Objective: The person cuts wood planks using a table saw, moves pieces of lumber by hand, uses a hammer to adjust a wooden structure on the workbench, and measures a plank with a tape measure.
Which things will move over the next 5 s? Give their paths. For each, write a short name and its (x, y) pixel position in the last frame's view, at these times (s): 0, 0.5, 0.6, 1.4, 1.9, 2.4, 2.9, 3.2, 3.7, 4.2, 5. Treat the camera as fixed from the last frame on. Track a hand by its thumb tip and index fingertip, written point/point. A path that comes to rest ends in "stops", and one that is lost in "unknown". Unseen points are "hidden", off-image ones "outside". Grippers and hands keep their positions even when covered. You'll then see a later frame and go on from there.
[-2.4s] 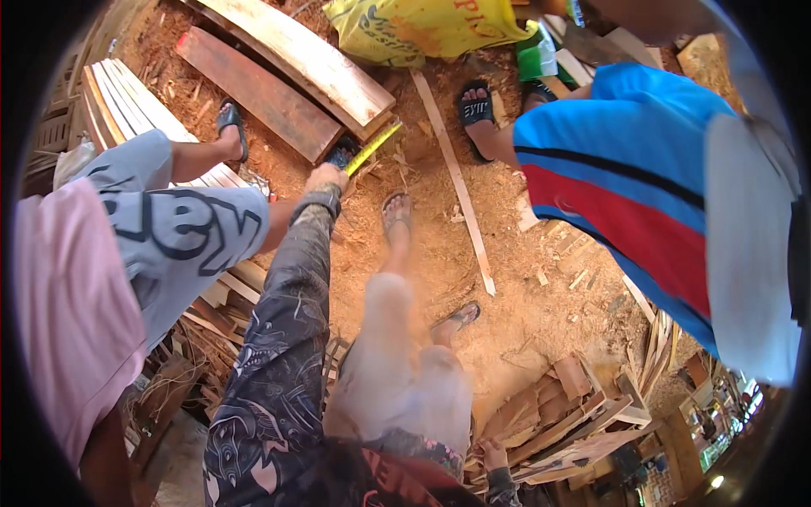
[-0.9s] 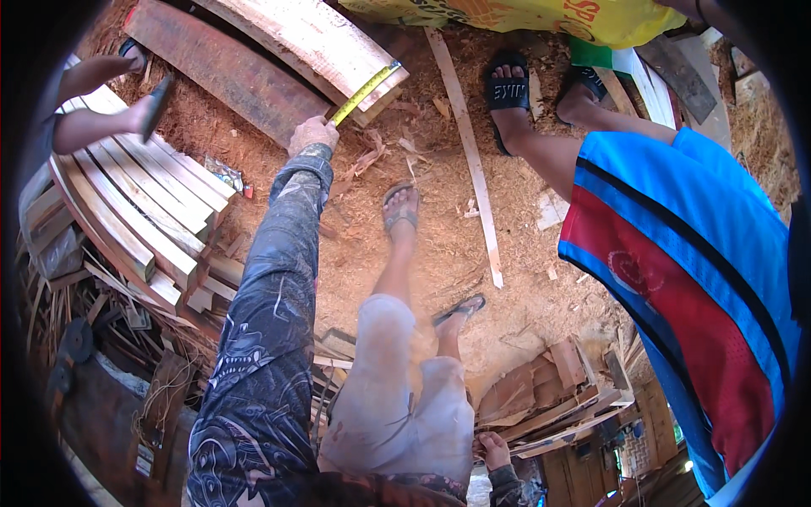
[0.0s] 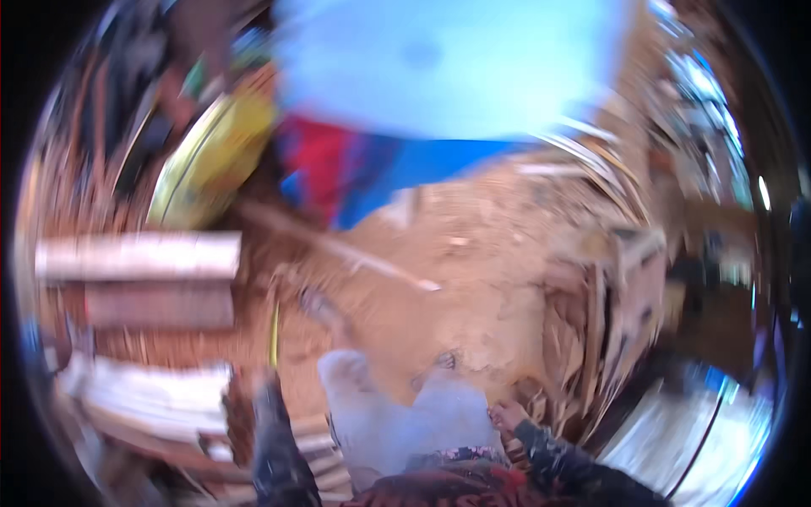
orange tape measure with yellow blade: (271, 370) (393, 350) (466, 342) (615, 324) (634, 279) (652, 282) (645, 296) stops
left hand: (275, 334)/(272, 340) (405, 356)/(393, 350) (472, 351)/(459, 342) (616, 330)/(610, 324) (634, 285)/(630, 278) (654, 286)/(652, 277) (645, 301)/(644, 295) stops
right hand: (490, 407)/(489, 412) (477, 439)/(479, 436) (493, 438)/(492, 436) (613, 368)/(609, 369) (625, 371)/(622, 378) (622, 362)/(621, 369) stops

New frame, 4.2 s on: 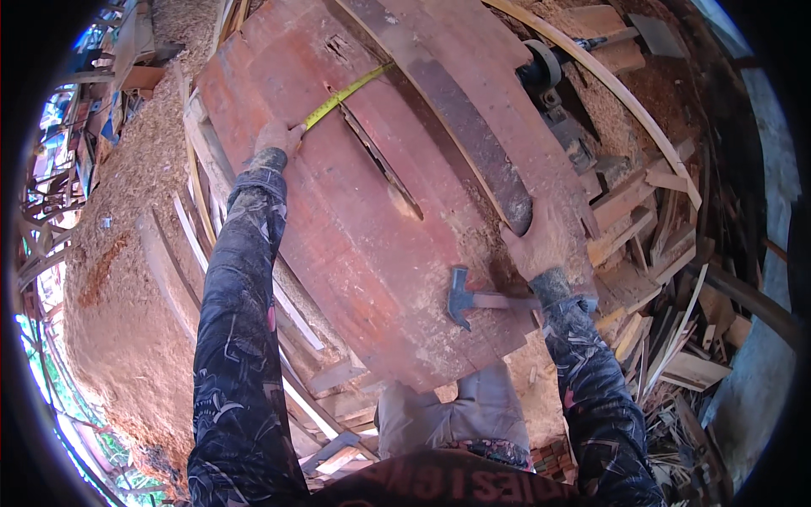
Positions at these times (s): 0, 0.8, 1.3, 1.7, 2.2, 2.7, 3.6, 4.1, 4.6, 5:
orange tape measure with yellow blade: (293, 132) (291, 132) (292, 133) (281, 135) (350, 224) stops
long dark wooden fence strip with pale ends: (446, 91) (447, 96) (446, 96) (446, 96) (451, 104) stops
left hand: (303, 126)/(298, 125) (302, 125)/(297, 124) (303, 125)/(297, 124) (291, 130)/(284, 133) (360, 221)/(347, 223) (361, 219)/(347, 221) (364, 218)/(352, 219) stops

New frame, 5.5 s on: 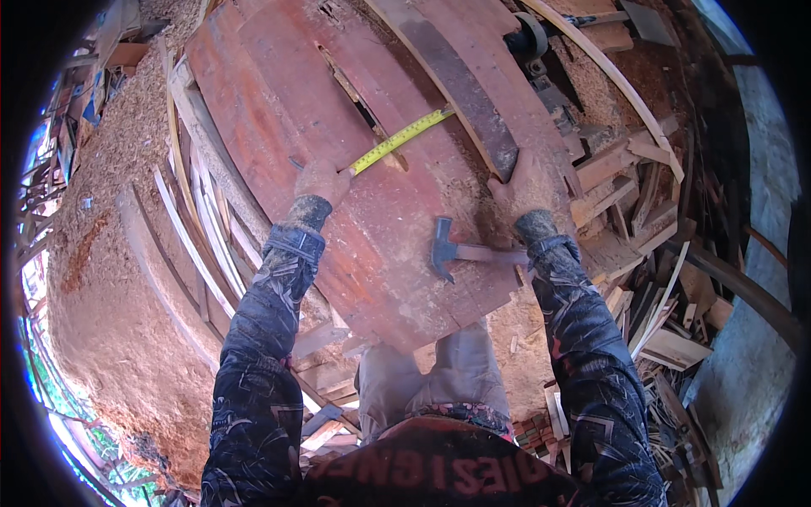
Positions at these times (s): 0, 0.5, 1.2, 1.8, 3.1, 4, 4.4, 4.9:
orange tape measure with yellow blade: (336, 175) (337, 175) (265, 95) (279, 90) (277, 86) (309, 201) stops
claw hammer with wooden handle: (475, 253) (475, 253) (475, 253) (475, 253) (475, 253) (475, 253) (495, 259) (576, 164)
long dark wooden fence strip with pale ends: (442, 63) (443, 62) (432, 55) (438, 58) (428, 52) (408, 39) (418, 51) (410, 39)
left hand: (350, 172)/(340, 173) (350, 171)/(339, 173) (276, 86)/(270, 88) (291, 85)/(285, 86) (289, 83)/(272, 80) (470, 44)/(462, 32) (473, 51)/(461, 53) (475, 54)/(461, 51)
right hand: (498, 181)/(525, 150) (498, 181)/(526, 148) (497, 180)/(521, 151) (497, 181)/(521, 157) (495, 180)/(516, 156) (493, 181)/(518, 149) (488, 277)/(490, 247) (588, 183)/(575, 156)

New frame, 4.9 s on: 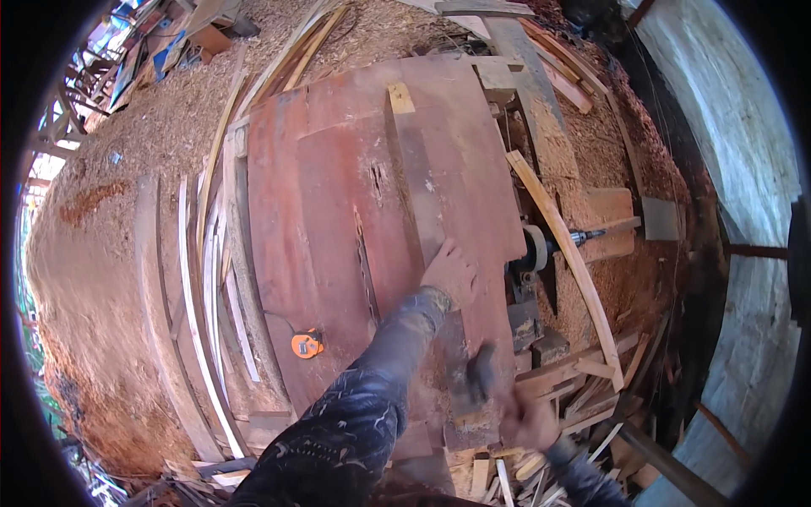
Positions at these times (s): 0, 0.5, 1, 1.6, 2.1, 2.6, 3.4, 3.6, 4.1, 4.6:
claw hammer with wooden handle: (504, 399) (475, 138) (497, 100) (408, 70) (407, 60) (394, 54) (511, 237) (600, 405) outside outside
long dark wooden fence strip with pale ends: (431, 241) (430, 235) (433, 232) (438, 233) (443, 222) (435, 227) (425, 244) (436, 263) (451, 331) (451, 331)
left hand: (475, 277)/(466, 266) (474, 282)/(467, 274) (472, 283)/(467, 275) (476, 286)/(469, 278) (476, 286)/(476, 278) (473, 283)/(470, 276) (466, 279)/(461, 277) (465, 272)/(461, 269) (431, 493)/(439, 488) (349, 471)/(350, 466)
right hand: (504, 418)/(505, 396) (485, 157)/(498, 159) (492, 100)/(484, 89) (382, 26)/(389, 36) (380, 18)/(385, 27) (373, 10)/(381, 19) (579, 230)/(578, 229) (673, 445)/(667, 434) outside outside

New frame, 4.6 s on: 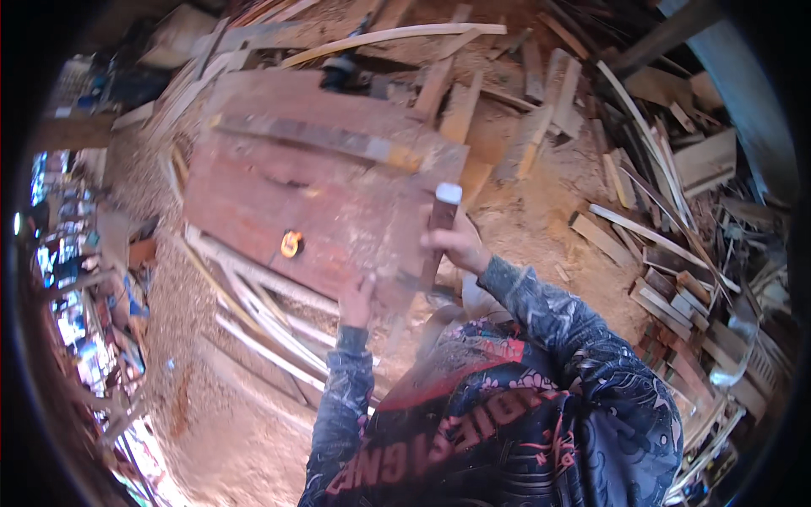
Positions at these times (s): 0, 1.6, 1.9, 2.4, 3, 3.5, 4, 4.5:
claw hammer with wooden handle: (437, 241) (408, 229) (408, 229) (408, 229) (408, 229) (408, 229) hidden hidden
short brown wood offcut: (532, 74) (532, 63) (537, 49) (532, 63) (534, 65) (534, 65) hidden hidden
left hand: (369, 280)/(373, 280) (488, 346)/(490, 351) (496, 315)/(501, 321) (508, 229)/(507, 236) (530, 122)/(524, 124) (701, 425)/(696, 427) (704, 490)/(692, 499) (709, 491)/(703, 497)
right hand: (423, 232)/(424, 228) (527, 89)/(529, 81) (546, 70)/(539, 57) (547, 107)/(548, 96) (586, 289)/(582, 291) (530, 367)/(529, 365) (534, 403)/(531, 401) (583, 443)/(580, 441)

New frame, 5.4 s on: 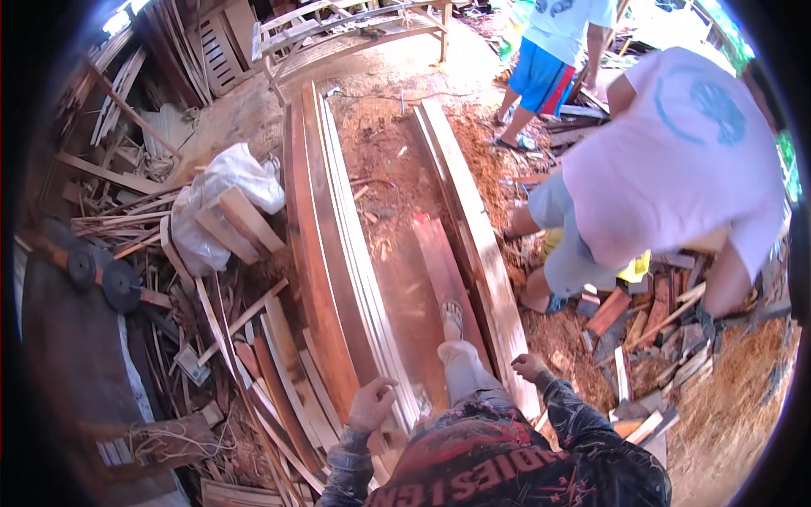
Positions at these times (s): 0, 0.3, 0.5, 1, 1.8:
left hand: (390, 393)/(391, 386) (347, 322)/(349, 325) (333, 337)/(330, 343) (300, 125)/(302, 124) (329, 90)/(326, 92)
right hand: (511, 366)/(511, 365) (489, 279)/(488, 282) (469, 224)/(469, 230) (423, 132)/(427, 138) (416, 62)/(418, 67)

